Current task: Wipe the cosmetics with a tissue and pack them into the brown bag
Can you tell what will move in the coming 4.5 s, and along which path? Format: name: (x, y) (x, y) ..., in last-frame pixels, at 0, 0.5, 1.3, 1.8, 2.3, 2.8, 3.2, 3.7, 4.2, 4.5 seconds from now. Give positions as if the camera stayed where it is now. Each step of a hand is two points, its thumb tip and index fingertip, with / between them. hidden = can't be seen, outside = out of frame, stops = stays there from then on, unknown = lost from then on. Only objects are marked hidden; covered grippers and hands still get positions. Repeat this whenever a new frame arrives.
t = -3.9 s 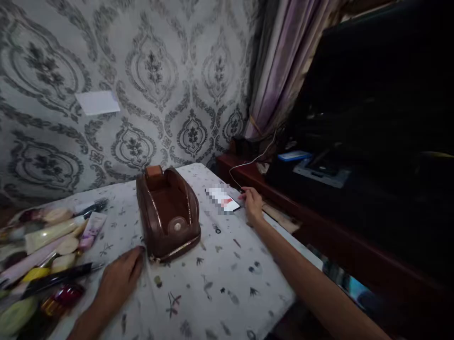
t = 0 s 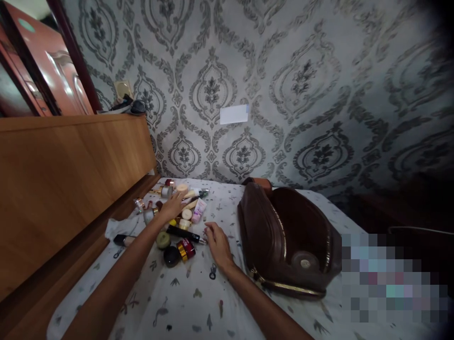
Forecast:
red jar with gold lid: (186, 249) (186, 249) (186, 249) (186, 249) (186, 249) (186, 249) (186, 249) (190, 266) (190, 256) (190, 255)
frosted jar with gold lid: (150, 215) (150, 215) (150, 215) (150, 215) (150, 215) (150, 215) (150, 215) (146, 222) (143, 225) (142, 227)
left hand: (186, 203)/(188, 191) (189, 194)/(186, 187) (189, 195)/(189, 190) (181, 196)/(180, 191) (178, 213)/(183, 208) (189, 241)/(191, 223) (178, 245)/(182, 227) (150, 229)/(151, 213) (153, 216)/(152, 214) (185, 214)/(184, 207)
right hand: (208, 229)/(204, 228) (208, 228)/(203, 228) (208, 228)/(203, 229) (207, 228)/(202, 229) (207, 228)/(202, 229) (206, 229)/(201, 229) (190, 245)/(187, 245) (178, 275)/(178, 264) (179, 268)/(180, 243) (179, 272)/(181, 242)

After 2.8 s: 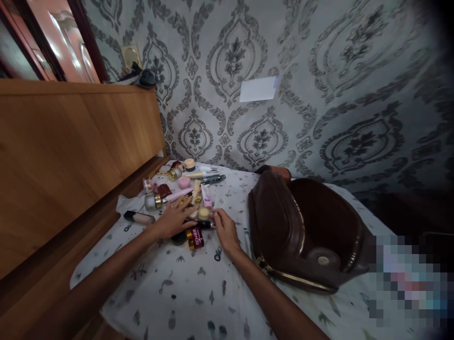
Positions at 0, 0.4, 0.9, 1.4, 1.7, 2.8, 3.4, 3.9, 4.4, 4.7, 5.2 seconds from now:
frosted jar with gold lid: (153, 201) (153, 201) (154, 202) (152, 204) (150, 206) (150, 206) (146, 203) (147, 208) stops
left hand: (196, 223)/(199, 206) (185, 226)/(189, 209) (158, 208)/(159, 193) (161, 196)/(160, 194) (193, 197)/(192, 191) (191, 197)/(189, 193) (154, 204)/(150, 200) (148, 189)/(147, 186) (150, 184)/(149, 182) (152, 187)/(150, 184) (183, 174)/(184, 170)
right hand: (215, 213)/(209, 213) (198, 228)/(195, 227) (184, 254)/(185, 243) (185, 247)/(187, 225) (186, 251)/(188, 224) (188, 244)/(189, 233) (191, 237)/(190, 232) (193, 235)/(190, 232) (193, 234)/(190, 232) stops

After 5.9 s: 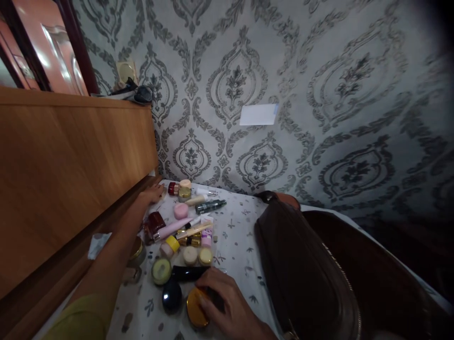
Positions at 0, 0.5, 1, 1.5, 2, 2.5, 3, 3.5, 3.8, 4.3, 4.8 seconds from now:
round pink compact: (130, 223) (130, 223) (130, 223) (130, 223) (130, 223) (130, 223) (130, 223) (131, 218) (131, 215) (148, 257) (181, 277)
white tissue: (98, 246) (98, 246) (98, 246) (98, 246) (110, 241) (109, 223) (111, 217) (134, 219) (123, 210) (123, 271) (165, 281)
square glittery compact: hidden (162, 190) (194, 278) outside outside outside (209, 333) (212, 324) (214, 316) (198, 321) (202, 324)
red jar with gold lid: (199, 306) (198, 308) (191, 326) stops
left hand: (165, 195)/(165, 189) (164, 199)/(165, 186) (198, 299)/(200, 243) (144, 295)/(155, 260) (112, 256)/(115, 247) (108, 227)/(106, 226) (136, 224)/(132, 218) (139, 230)/(136, 217) (134, 218)/(128, 209) (135, 262)/(143, 239) (184, 304)/(179, 256)
right hand: (201, 297)/(196, 291) (199, 295)/(194, 290) (204, 296)/(194, 282) outside/(192, 325) outside/(198, 331) outside/(205, 325) outside/(210, 322) (229, 335)/(217, 317) (232, 317)/(217, 324) (217, 334)/(206, 311) outside/(210, 310)

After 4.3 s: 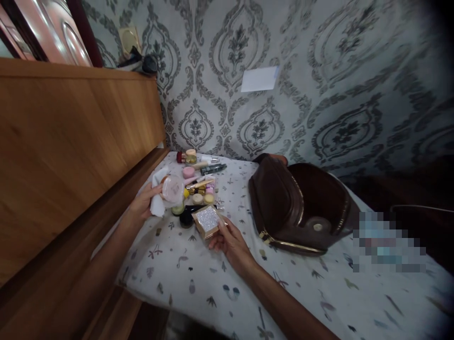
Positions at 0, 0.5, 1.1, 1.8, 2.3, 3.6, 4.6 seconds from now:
round pink compact: (172, 189) (195, 199) (196, 193) (197, 203) (192, 194) hidden (236, 214)
white tissue: (159, 193) (186, 197) (194, 193) (196, 204) (189, 192) (247, 224) (225, 212)
left hand: (166, 185)/(168, 179) (199, 206)/(193, 189) (201, 202)/(197, 189) (198, 214)/(201, 194) (195, 201)/(190, 185) (240, 227)/(252, 213) (234, 208)/(232, 195)
right hand: (219, 220)/(212, 219) (220, 224)/(214, 219) (225, 221)/(222, 221) (223, 224)/(217, 220) (218, 226)/(213, 216) (232, 225)/(228, 223) (250, 215)/(230, 209)

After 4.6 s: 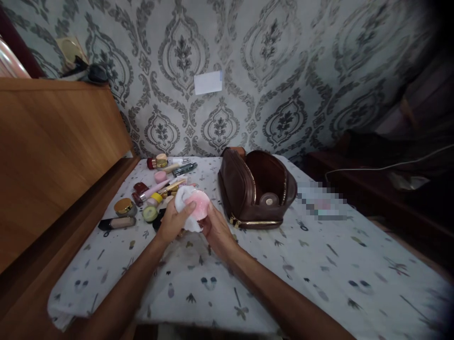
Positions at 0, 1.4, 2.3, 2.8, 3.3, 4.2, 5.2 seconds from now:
round pink compact: (199, 205) (184, 222) (190, 214) (201, 217) (206, 210) (202, 215) (199, 219)
white tissue: (185, 205) (172, 203) (183, 211) (189, 215) (207, 220) (191, 214) (185, 220)
left hand: (194, 200)/(195, 188) (180, 194)/(184, 198) unknown
right hand: (207, 202)/(193, 202) (195, 211)/(188, 215) (201, 201)/(188, 198) (214, 208)/(200, 203) (221, 203)/(200, 205) (201, 218)/(200, 200) (193, 235)/(200, 194)

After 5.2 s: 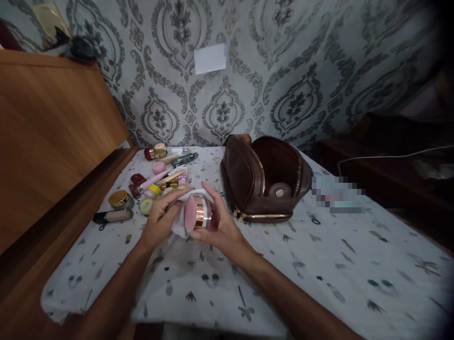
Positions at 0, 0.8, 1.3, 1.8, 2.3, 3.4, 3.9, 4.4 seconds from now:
round pink compact: (198, 212) (199, 200) (203, 195) (211, 198) (212, 200) (200, 213) (205, 209) (202, 210)
white tissue: (182, 213) (181, 199) (181, 204) (203, 192) (206, 197) (193, 205) (200, 202) (200, 199)
left hand: (181, 200)/(194, 191) (197, 213)/(187, 180) (186, 197)/(184, 183) (195, 213)/(207, 194) (194, 216)/(209, 196) (184, 206)/(200, 192) (191, 216)/(209, 205) (188, 214)/(208, 203)
right hand: (191, 231)/(200, 185) (216, 193)/(207, 188) (213, 198)/(213, 187) (215, 196)/(219, 195) (220, 193)/(211, 190) (206, 212)/(195, 199) (202, 211)/(202, 195) (205, 204)/(203, 198)

